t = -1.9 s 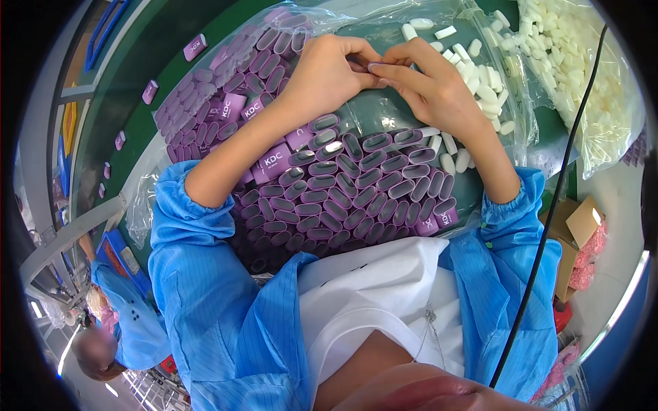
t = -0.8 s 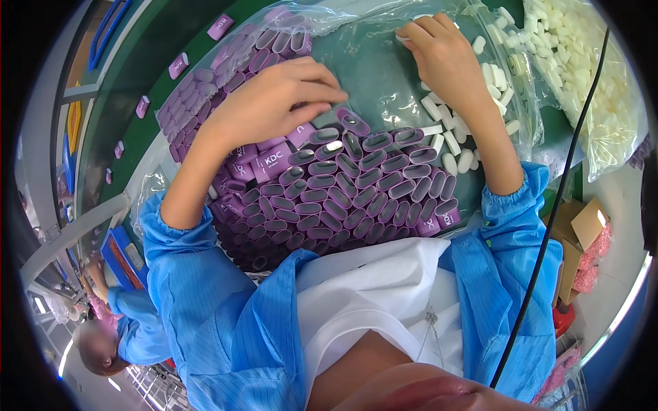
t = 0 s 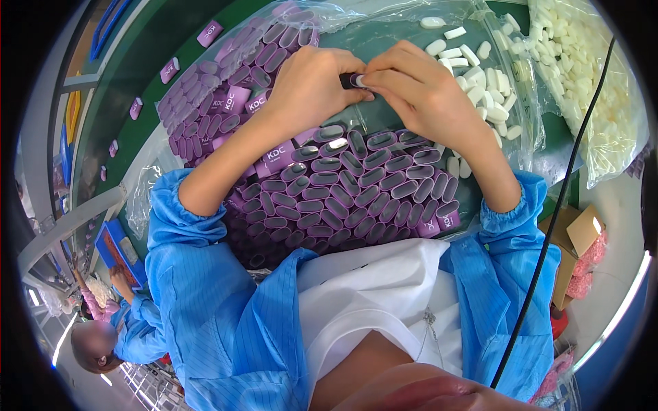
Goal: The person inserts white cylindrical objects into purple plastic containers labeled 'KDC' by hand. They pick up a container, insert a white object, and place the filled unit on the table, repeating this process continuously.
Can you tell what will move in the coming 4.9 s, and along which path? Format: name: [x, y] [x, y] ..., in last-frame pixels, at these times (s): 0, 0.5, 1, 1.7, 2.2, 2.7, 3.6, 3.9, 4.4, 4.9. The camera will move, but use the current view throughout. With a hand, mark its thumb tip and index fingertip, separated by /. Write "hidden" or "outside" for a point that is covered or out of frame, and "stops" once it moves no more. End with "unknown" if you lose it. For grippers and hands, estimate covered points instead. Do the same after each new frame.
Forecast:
purple KDC container: [352, 80] [349, 78] [348, 79] [351, 78] [232, 6] [179, 50] stops
purple KDC container: [329, 134] [329, 134] [329, 134] [329, 134] [329, 134] [338, 126] [360, 89] [358, 90] [201, 8] [211, 17]
purple KDC container: [381, 140] [381, 140] [381, 140] [381, 140] [381, 140] [381, 140] [381, 140] [381, 140] [381, 140] [381, 102]
white oblong insert: [436, 47] [436, 47] [436, 47] [436, 47] [428, 47] [391, 67] [376, 86] [374, 87] hidden hidden
left hand: [365, 98]/[361, 76] [363, 96]/[358, 76] [365, 97]/[361, 77] [366, 88]/[370, 64] [234, 5]/outside [325, 140]/[350, 114] [361, 100]/[377, 47] [361, 100]/[378, 51] [198, 2]/outside [385, 123]/[401, 96]
right hand: [380, 93]/[371, 81] [391, 92]/[372, 75] [381, 91]/[369, 79] [409, 69]/[402, 58] [438, 52]/[425, 38] [398, 77]/[388, 62] [403, 93]/[388, 83] [406, 100]/[382, 82] [432, 64]/[438, 59] [437, 73]/[434, 64]

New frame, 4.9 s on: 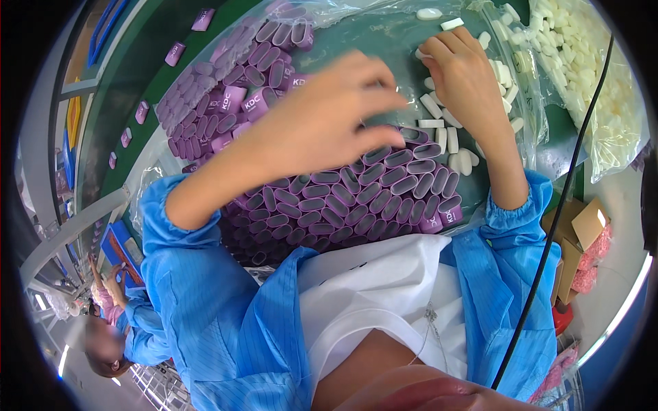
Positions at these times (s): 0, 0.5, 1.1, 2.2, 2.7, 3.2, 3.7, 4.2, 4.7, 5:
purple KDC container: [376, 95] [373, 62] [366, 65] [374, 39] [211, 63] [141, 96] stops
purple KDC container: [300, 82] [300, 82] [300, 82] [300, 82] [300, 82] [378, 67] [364, 76] [362, 80] [366, 80] [369, 81]
white oblong insert: [423, 53] [397, 63] [380, 66] [379, 31] hidden hidden hidden hidden hidden hidden
white oblong insert: hidden hidden hidden hidden [410, 82] [410, 55] [373, 75] [373, 78] [385, 77] [385, 78]
left hand: [382, 118]/[397, 90] [380, 73]/[383, 55] [377, 79]/[379, 64] [346, 32]/[356, 11] [226, 5]/outside [384, 86]/[377, 67] [387, 97]/[380, 76] stops
right hand: [434, 65]/[431, 56] [411, 65]/[405, 55] [401, 74]/[384, 60] [452, 65]/[437, 51] [418, 87]/[413, 77] [415, 70]/[417, 58] [389, 83]/[379, 72] [391, 86]/[376, 70] [394, 85]/[392, 72] [393, 85]/[396, 75]

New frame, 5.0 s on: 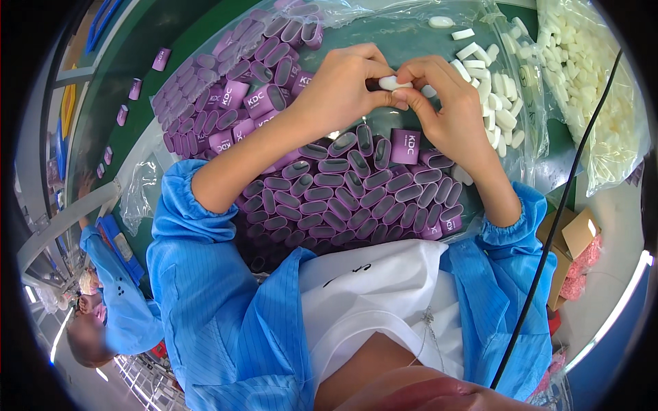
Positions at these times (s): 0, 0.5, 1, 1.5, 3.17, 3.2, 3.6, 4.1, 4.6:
purple KDC container: [375, 84] [372, 88] [373, 87] [376, 88] hidden hidden [178, 65] stops
purple KDC container: [405, 146] [405, 146] [405, 146] [405, 146] [405, 146] [405, 146] [405, 146] [405, 146] [407, 123]
white oblong insert: hidden hidden hidden hidden hidden hidden [412, 77] [415, 80] [425, 68]
left hand: [396, 104]/[391, 79] [391, 102]/[394, 81] [396, 109]/[392, 87] [397, 107]/[396, 85] outside outside outside [391, 195]/[410, 184] [395, 127]/[413, 112]
right hand: [401, 91]/[405, 81] [397, 95]/[395, 82] [402, 86]/[397, 79] [409, 65]/[405, 61] [415, 52]/[420, 54] [407, 55]/[413, 56] [428, 45]/[434, 43] [421, 88]/[414, 74] [430, 74]/[431, 65]

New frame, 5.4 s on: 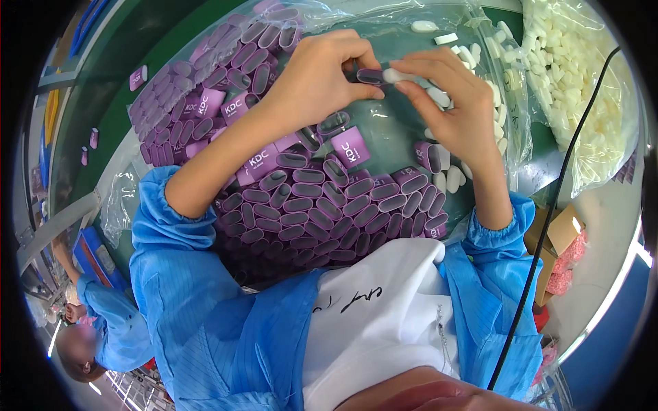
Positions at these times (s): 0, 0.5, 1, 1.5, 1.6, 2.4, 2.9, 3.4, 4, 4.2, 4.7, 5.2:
purple KDC container: [370, 76] [354, 73] [360, 78] [367, 79] [365, 72] [132, 80] stops
purple KDC container: [333, 123] [333, 123] [333, 123] [333, 123] [333, 123] [340, 114] [346, 108] [341, 111] [349, 116] [348, 118] [191, 17] [123, 88]
white oblong insert: [396, 75] [372, 74] [375, 79] [379, 76] [378, 66] hidden hidden hidden hidden hidden hidden hidden
white oblong insert: hidden hidden hidden hidden [440, 82] [427, 90] [361, 107] [361, 110] [368, 115] [365, 113] hidden hidden
white oblong insert: hidden hidden hidden hidden hidden hidden [443, 78] [443, 78] [443, 78] [443, 78] [437, 76] [429, 74]
left hand: [376, 96]/[367, 70] [380, 95]/[368, 76] [382, 100]/[371, 79] [379, 94]/[372, 72] [379, 80]/[379, 56] [316, 96]/[315, 60] [357, 117]/[356, 98] [357, 125]/[355, 103] [357, 127]/[360, 108] [357, 125]/[361, 105] [185, 13]/outside [313, 47]/[293, 38]
right hand: [404, 87]/[399, 74] [384, 78]/[380, 68] [392, 97]/[387, 81] [422, 77]/[414, 61] [449, 71]/[444, 59] [427, 96]/[427, 82] [378, 120]/[369, 105] [383, 117]/[377, 109] [385, 135]/[370, 114] [399, 122]/[394, 109] [431, 78]/[436, 71] [428, 83]/[430, 73]

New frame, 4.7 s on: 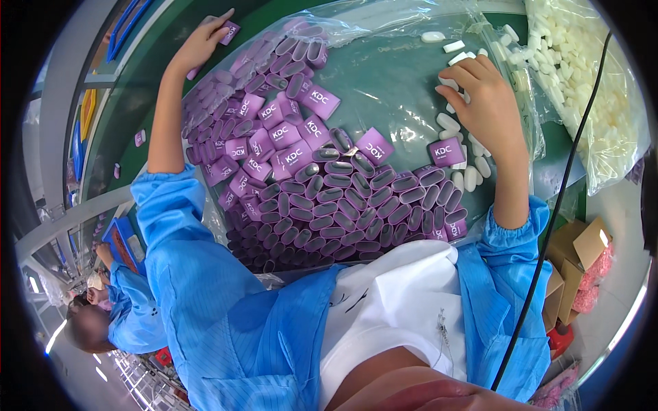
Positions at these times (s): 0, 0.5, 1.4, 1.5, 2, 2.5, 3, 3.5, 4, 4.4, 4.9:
purple KDC container: [227, 33] [176, 87] stops
purple KDC container: [317, 52] [321, 50] [383, 103] [382, 102] [381, 104] [384, 71] [225, 37] [216, 48] stops
purple KDC container: [374, 147] [374, 147] [374, 147] [374, 147] [374, 147] [374, 147] [374, 147] [392, 118] [394, 74] [392, 75] [395, 80]
white oblong insert: [448, 82] [442, 81] [394, 99] [395, 101] [398, 104] [385, 61] hidden hidden hidden hidden hidden
white oblong insert: [433, 37] [433, 37] [433, 37] [433, 37] [433, 37] [433, 37] [422, 29] [437, 35] [402, 75] [394, 72] [396, 73]
left hand: [221, 29]/[227, 7] [336, 61]/[317, 53] [390, 112]/[394, 97] [390, 111]/[393, 99] [391, 115]/[393, 102] [372, 73]/[379, 53] [229, 20]/outside [388, 127]/[407, 108] [400, 91]/[395, 69] stops
right hand: [444, 85]/[448, 78] [442, 90]/[443, 80] [403, 106]/[399, 95] [402, 108]/[397, 95] [421, 115]/[414, 104] [456, 77]/[454, 68] [434, 41]/[430, 34] [439, 45]/[441, 40] [415, 82]/[404, 69] [409, 85]/[397, 72] [415, 83]/[409, 70]

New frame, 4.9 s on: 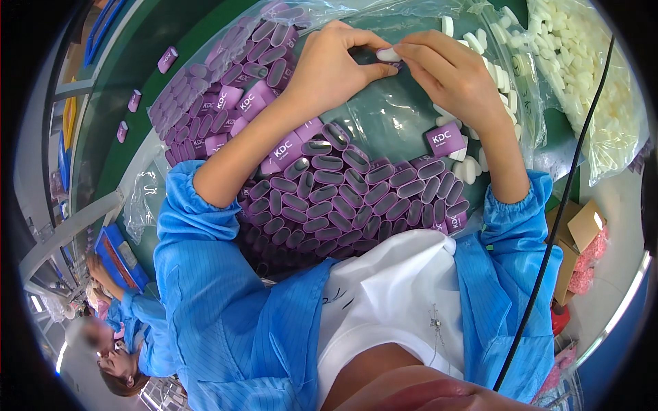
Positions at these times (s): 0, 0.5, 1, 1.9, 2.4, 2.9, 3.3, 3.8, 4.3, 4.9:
purple KDC container: [389, 62] [390, 61] outside [119, 125] stops
purple KDC container: [303, 88] [303, 88] [303, 88] [355, 76] [365, 82] [370, 79] [380, 82] [381, 78] [381, 70] [370, 71]
white oblong insert: [447, 26] [446, 24] [446, 23] [414, 30] [386, 86] [384, 80] [389, 85] [421, 53] [411, 46] [380, 71]
left hand: [388, 73]/[386, 51] [389, 75]/[387, 52] outside [348, 90]/[363, 63] [387, 103]/[383, 80] [393, 102]/[387, 78] [396, 106]/[393, 83] [387, 99]/[388, 77] [382, 88]/[381, 63] [385, 88]/[381, 67]
right hand: [409, 65]/[403, 51] [426, 54]/[421, 43] [444, 22]/[451, 20] [414, 35]/[415, 26] [401, 92]/[395, 82] [406, 95]/[393, 78] [422, 105]/[399, 80] [440, 64]/[432, 49] [419, 63]/[416, 51] [398, 74]/[390, 65]

